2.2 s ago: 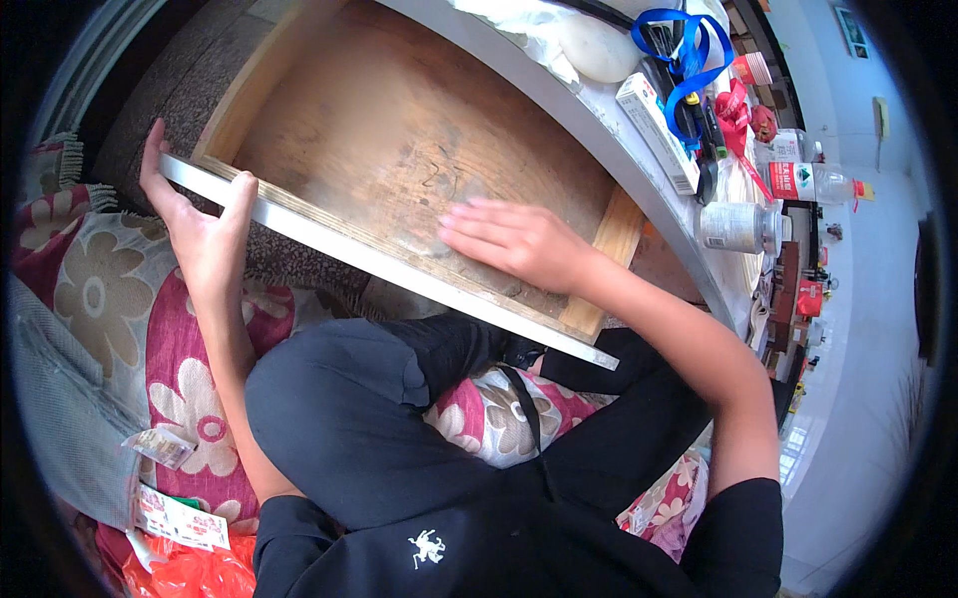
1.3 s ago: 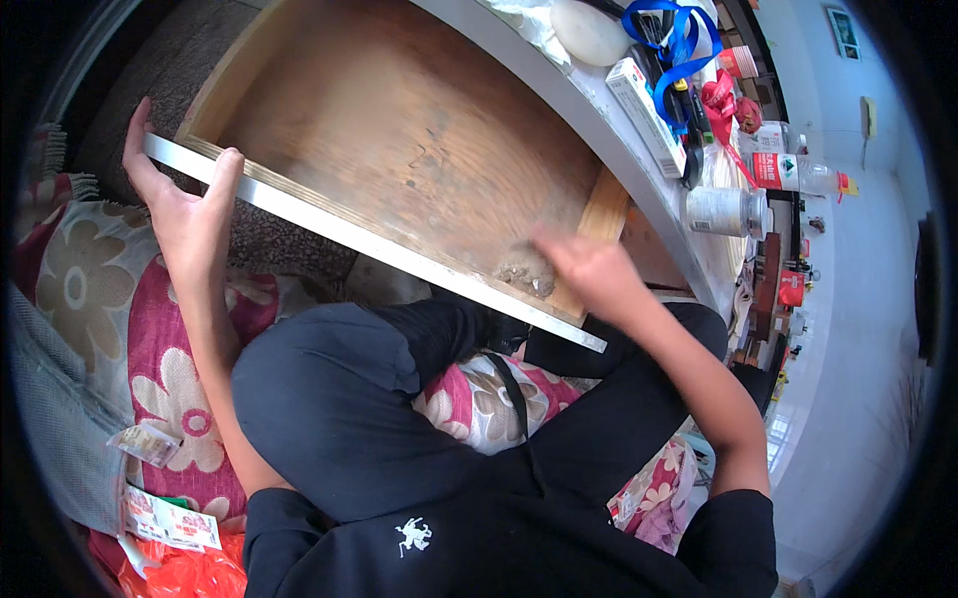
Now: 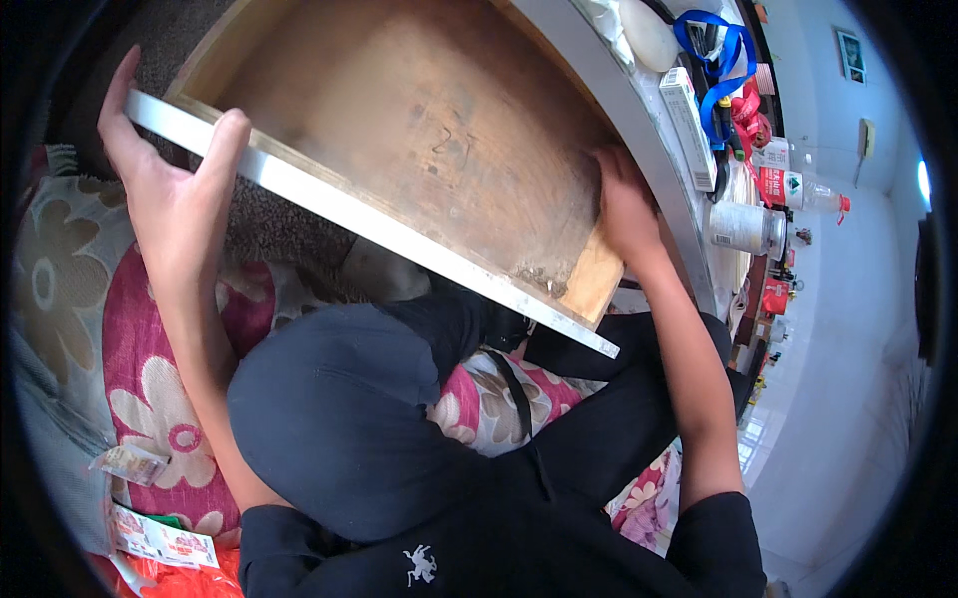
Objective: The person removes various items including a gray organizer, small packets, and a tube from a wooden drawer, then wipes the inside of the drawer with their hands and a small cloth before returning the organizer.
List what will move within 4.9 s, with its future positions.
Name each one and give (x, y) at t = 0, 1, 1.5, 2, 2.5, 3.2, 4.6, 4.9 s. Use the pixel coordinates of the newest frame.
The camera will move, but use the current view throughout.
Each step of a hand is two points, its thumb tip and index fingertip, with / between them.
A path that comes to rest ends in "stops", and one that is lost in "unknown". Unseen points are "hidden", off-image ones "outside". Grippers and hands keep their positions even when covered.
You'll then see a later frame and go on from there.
wooden drawer with white front: (407, 147) (418, 175) (402, 182) hidden hidden (386, 188) (422, 151) (422, 150)
left hand: (232, 102)/(136, 52) (227, 99)/(129, 38) (254, 97)/(163, 10) unknown
right hand: (602, 177)/(597, 145) (617, 174)/(608, 159) (621, 123)/(623, 105) (607, 109)/(602, 98) (619, 131)/(617, 120) (619, 148)/(613, 136) (607, 180)/(603, 163) (610, 147)/(615, 141)

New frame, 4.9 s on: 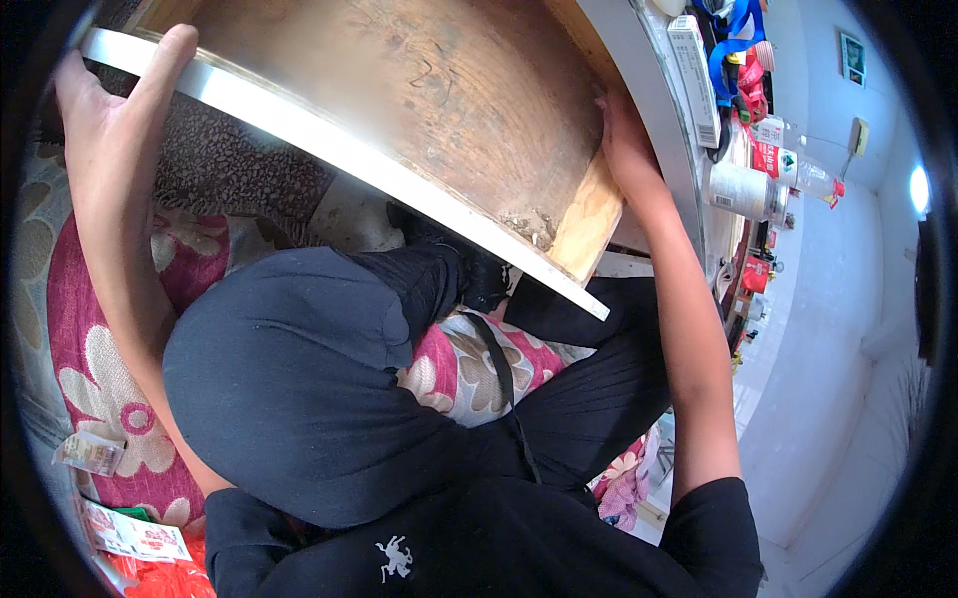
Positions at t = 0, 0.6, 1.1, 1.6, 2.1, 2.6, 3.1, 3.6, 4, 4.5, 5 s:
wooden drawer with white front: (407, 87) (420, 98) (421, 96) (404, 76) (355, 41) (328, 33) (305, 20) (276, 19) (265, 12) (240, 18) (258, 22)
small thin metal blade: hidden (568, 129) (571, 127) (563, 175) hidden hidden hidden hidden hidden hidden hidden
left hand: (187, 34)/(114, 36) (183, 42)/(149, 49) (184, 36)/(150, 39) unknown
right hand: (608, 104)/(613, 98) (579, 150)/(591, 154) (591, 154)/(594, 148) (567, 182)/(581, 183) outside outside outside outside outside outside outside

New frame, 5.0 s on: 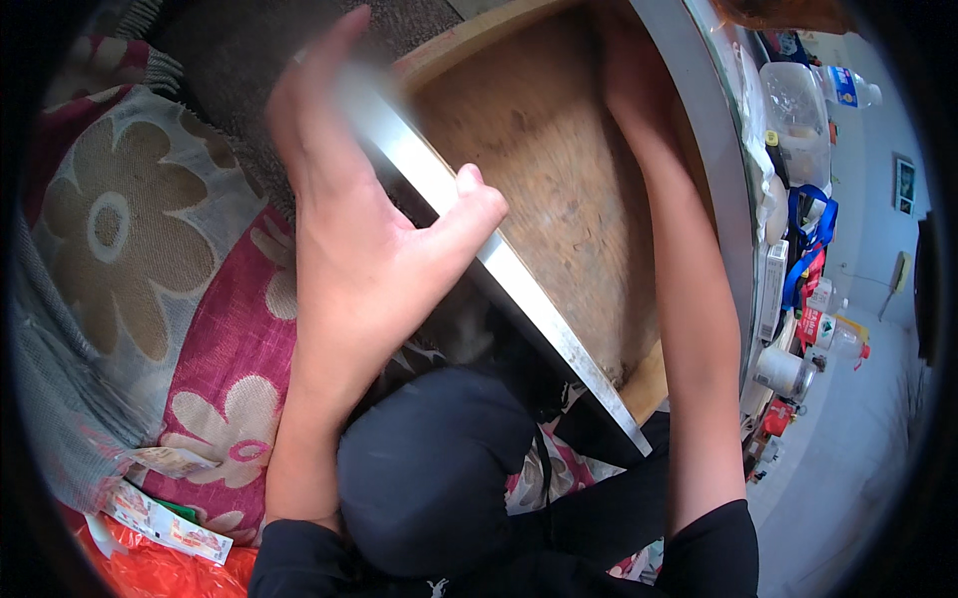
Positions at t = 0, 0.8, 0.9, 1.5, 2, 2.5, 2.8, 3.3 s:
left hand: (476, 177)/(377, 16) (472, 181)/(374, 18) (498, 181)/(396, 7) (498, 172)/(391, 1) (507, 163)/outside (480, 160)/(360, 2) (439, 174)/(364, 22) (488, 170)/(391, 6)
right hand: (597, 14)/outside (674, 162)/(683, 150) (674, 162)/(681, 152) (649, 85)/(650, 74) (665, 113)/(664, 106) (657, 105)/(658, 96) (652, 102)/(654, 88) (645, 86)/(642, 74)

